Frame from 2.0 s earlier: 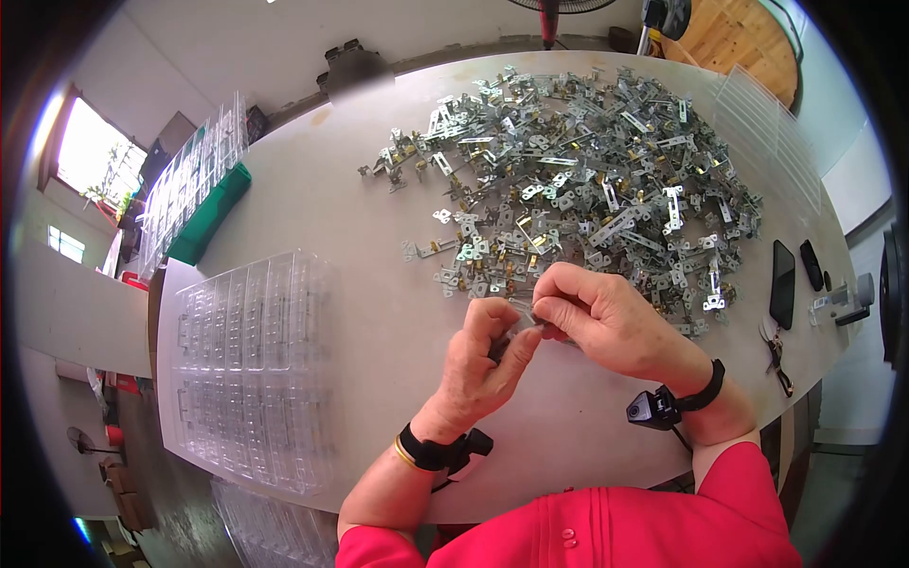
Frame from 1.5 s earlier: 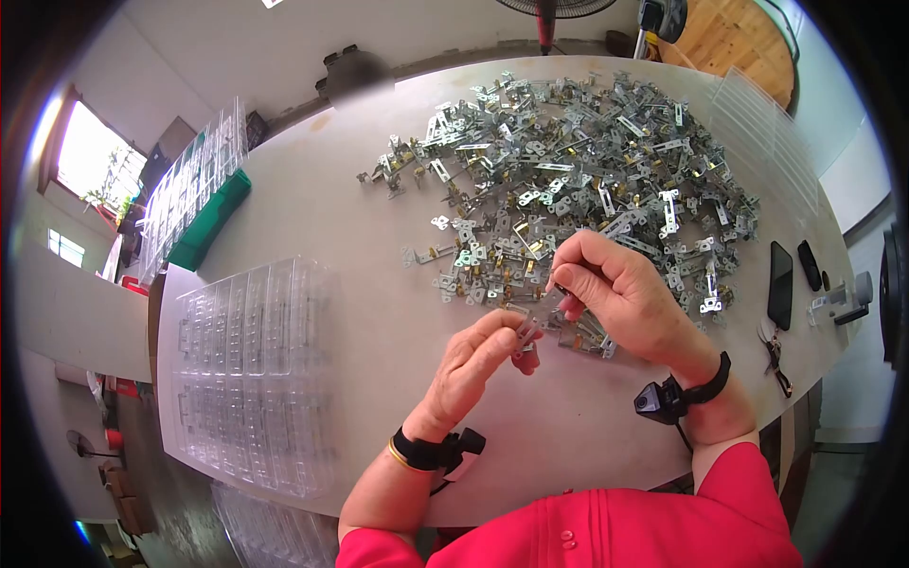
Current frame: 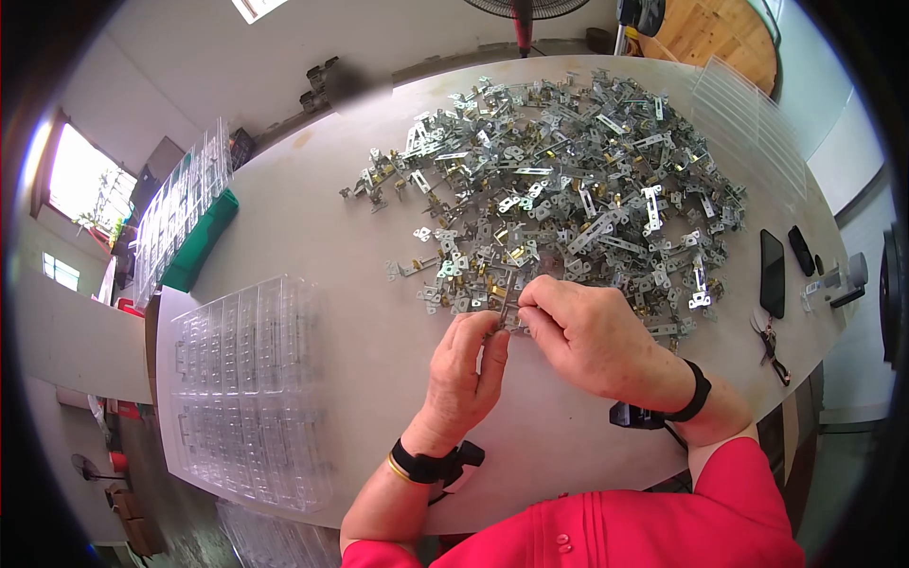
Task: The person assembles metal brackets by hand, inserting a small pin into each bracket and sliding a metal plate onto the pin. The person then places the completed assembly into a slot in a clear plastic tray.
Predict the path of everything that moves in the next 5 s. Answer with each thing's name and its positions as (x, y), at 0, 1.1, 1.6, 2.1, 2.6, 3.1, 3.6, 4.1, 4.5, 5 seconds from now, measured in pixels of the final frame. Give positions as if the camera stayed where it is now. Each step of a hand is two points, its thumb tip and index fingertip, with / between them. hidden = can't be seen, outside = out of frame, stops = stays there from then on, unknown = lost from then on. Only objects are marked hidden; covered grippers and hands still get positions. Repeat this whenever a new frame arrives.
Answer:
thin metal pin: (514, 307) (494, 364) (492, 410) stops
metal bracket with slotted plate: (507, 301) (455, 280) (414, 357) (410, 362) (416, 351) (167, 400) (178, 419) (186, 415) (188, 417) hidden
left hand: (501, 334)/(496, 316) (463, 315)/(455, 310) (407, 364)/(410, 365) (406, 369)/(387, 367) (413, 368)/(397, 370) (168, 408)/(165, 411) (180, 423)/(178, 428) (189, 426)/(185, 426) (189, 426)/(187, 424) (179, 385)/(174, 390)
right hand: (530, 315)/(536, 307) (514, 366)/(521, 357) (507, 409)/(508, 410) stops

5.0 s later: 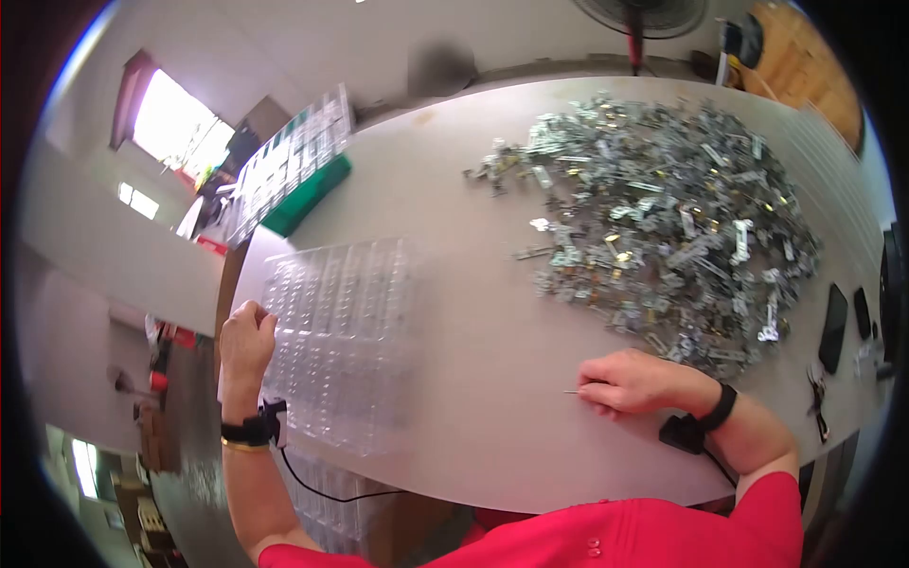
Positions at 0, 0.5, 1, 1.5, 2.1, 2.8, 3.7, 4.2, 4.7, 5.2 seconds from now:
thin metal pin: (571, 392) (587, 432) (596, 445) (594, 447) (594, 447) (594, 447) (595, 445) (586, 358) (556, 307) (562, 315)
metal bracket with slotted plate: hidden hidden hidden hidden hidden (691, 251) (597, 345) (560, 355) (541, 341) (544, 345)
left hand: (271, 315)/(263, 319) (626, 366)/(628, 347) (656, 279)/(651, 260) (652, 244)/(615, 218) (690, 261)/(682, 246) (696, 257)/(692, 245) (602, 332)/(592, 312) (550, 329)/(574, 312) (530, 313)/(556, 315) (537, 314)/(557, 320)
right hand: (587, 390)/(591, 397) (600, 432)/(601, 424) (619, 444)/(612, 435) (615, 447)/(605, 438) (612, 446)/(601, 438) (608, 447)/(603, 439) (609, 444)/(611, 438) (601, 368)/(600, 366) (579, 313)/(578, 307) (582, 323)/(583, 319)

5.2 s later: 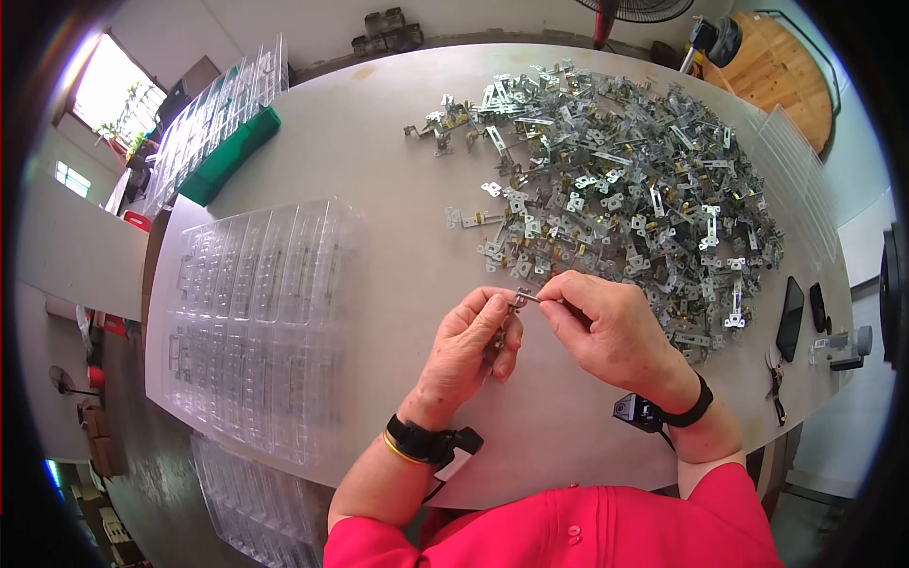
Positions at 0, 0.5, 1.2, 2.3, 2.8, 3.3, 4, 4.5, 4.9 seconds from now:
thin metal pin: (528, 297) (531, 306) (545, 283) (536, 304) (534, 300) (537, 306) (541, 293) (547, 285) (559, 264)
metal bracket with slotted plate: (503, 329) (513, 336) (550, 339) (508, 327) (536, 322) (534, 334) (531, 329) (544, 320) (540, 307)
left hand: (495, 294)/(518, 300) (518, 307)/(531, 313) (543, 332)/(550, 334) (499, 303)/(520, 300) (527, 327)/(531, 305) (545, 342)/(539, 312) (544, 347)/(526, 313) (530, 332)/(528, 300) (513, 326)/(527, 304)
right hand: (552, 306)/(554, 301) (550, 316)/(551, 302) (558, 295)/(561, 291) (553, 313)/(557, 308) (561, 307)/(541, 299) (547, 316)/(541, 303) (555, 303)/(555, 300) (562, 290)/(563, 291) (571, 277)/(571, 277)

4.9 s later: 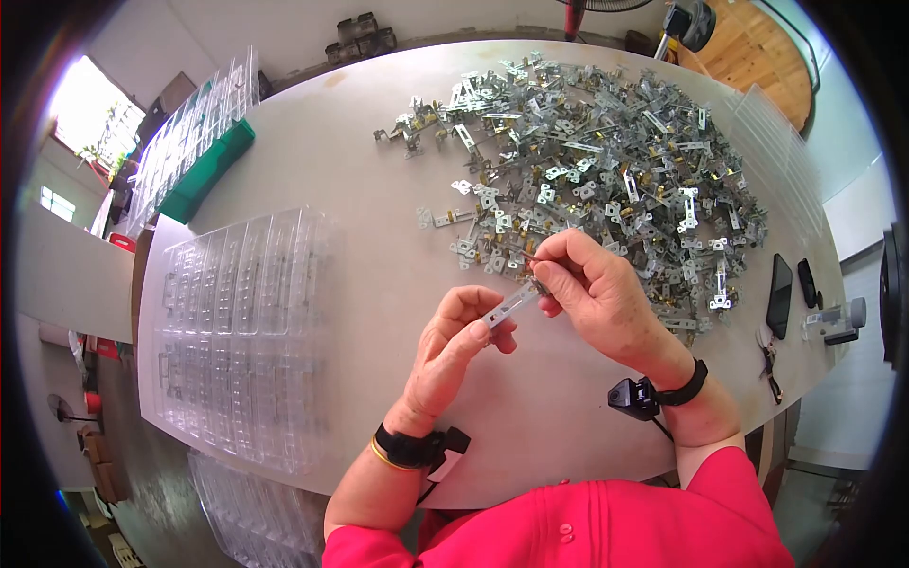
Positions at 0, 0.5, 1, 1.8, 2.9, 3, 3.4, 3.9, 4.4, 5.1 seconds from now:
thin metal pin: (528, 256) (512, 294) (469, 382) (501, 303) hidden hidden hidden (563, 250) (555, 256) (554, 259)
metal bracket with slotted plate: (513, 301) (494, 299) (467, 320) (480, 322) hidden hidden (545, 296) (516, 276) (534, 293) (547, 296)
left hand: (486, 322)/(501, 299) (459, 296)/(498, 304) (447, 291)/(482, 280) (468, 294)/(492, 294) (563, 266)/(568, 279) (560, 269)/(568, 283) (538, 266)/(556, 277) (498, 244)/(536, 252) (529, 263)/(547, 266) (562, 299)/(550, 275)
right hand: (542, 269)/(542, 268) (532, 299)/(524, 283) (504, 376)/(492, 368) (520, 312)/(525, 309) (598, 267)/(599, 265) (593, 270)/(594, 271) (603, 244)/(608, 239) (580, 261)/(584, 256) (581, 264)/(587, 259) (573, 266)/(572, 264)

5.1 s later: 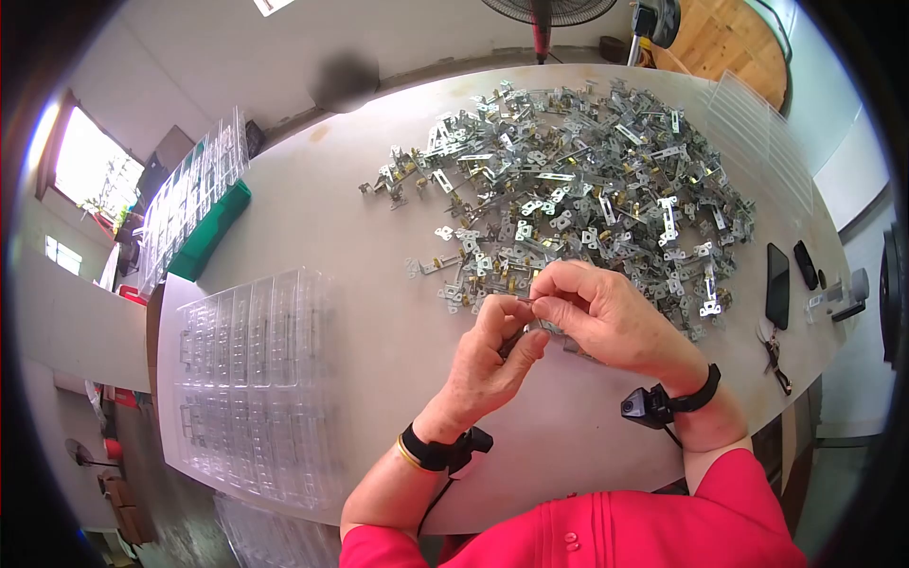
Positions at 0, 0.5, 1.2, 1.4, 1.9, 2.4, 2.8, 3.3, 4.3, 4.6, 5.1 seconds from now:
thin metal pin: (525, 300) (522, 293) (552, 255) (554, 244) (529, 286) (530, 287) (520, 312) (530, 281) (521, 399) (519, 424) (514, 431)
metal bracket with slotted plate: (524, 334) (534, 325) (540, 305) (528, 285) (512, 279) (518, 289) (514, 312) (530, 301) (479, 266) (436, 257) (182, 328)
left hand: (541, 334)/(528, 311) (529, 323)/(516, 306) (528, 328)/(543, 319) (523, 322)/(531, 306) (514, 308)/(508, 296) (515, 313)/(505, 298) (517, 315)/(507, 301) (535, 327)/(524, 311) (493, 284)/(477, 278) (461, 276)/(450, 273) (184, 335)/(183, 332)
right hand: (544, 304)/(544, 301) (542, 295)/(545, 295) (562, 256)/(561, 261) (573, 247)/(576, 243) (544, 296)/(552, 293) (542, 298)/(556, 296) (538, 309)/(549, 306) (542, 287)/(541, 293) (562, 336)/(564, 333) (534, 424)/(534, 419) (531, 430)/(530, 427)

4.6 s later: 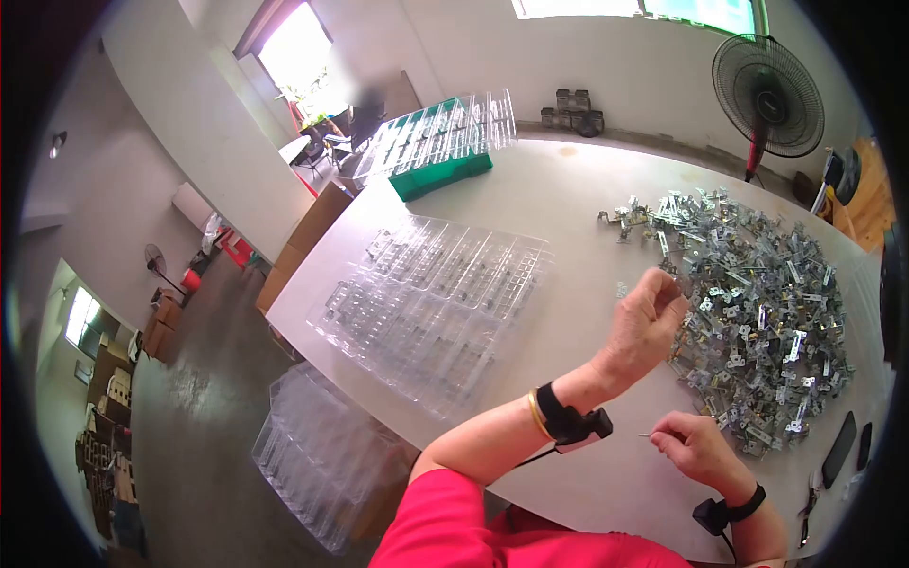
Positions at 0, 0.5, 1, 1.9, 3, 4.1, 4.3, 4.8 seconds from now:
thin metal pin: (645, 436) (634, 443) (643, 433) (642, 423) (639, 471) (640, 485) stops
metal bracket with slotted plate: (673, 281) (417, 222) (379, 224) hidden hidden hidden hidden hidden
left hand: (683, 300)/(675, 296) (418, 228)/(413, 226) (371, 234)/(366, 235) (382, 239)/(377, 235) (752, 370)/(746, 364) (713, 412)/(717, 411) (708, 407)/(717, 405) (703, 406)/(706, 409)
right hand: (657, 440)/(657, 438) (647, 447)/(646, 446) (653, 437)/(652, 441) (651, 425)/(650, 431) (650, 472)/(650, 468) (649, 486)/(652, 485) (648, 485)/(651, 484) (648, 481)/(645, 480)

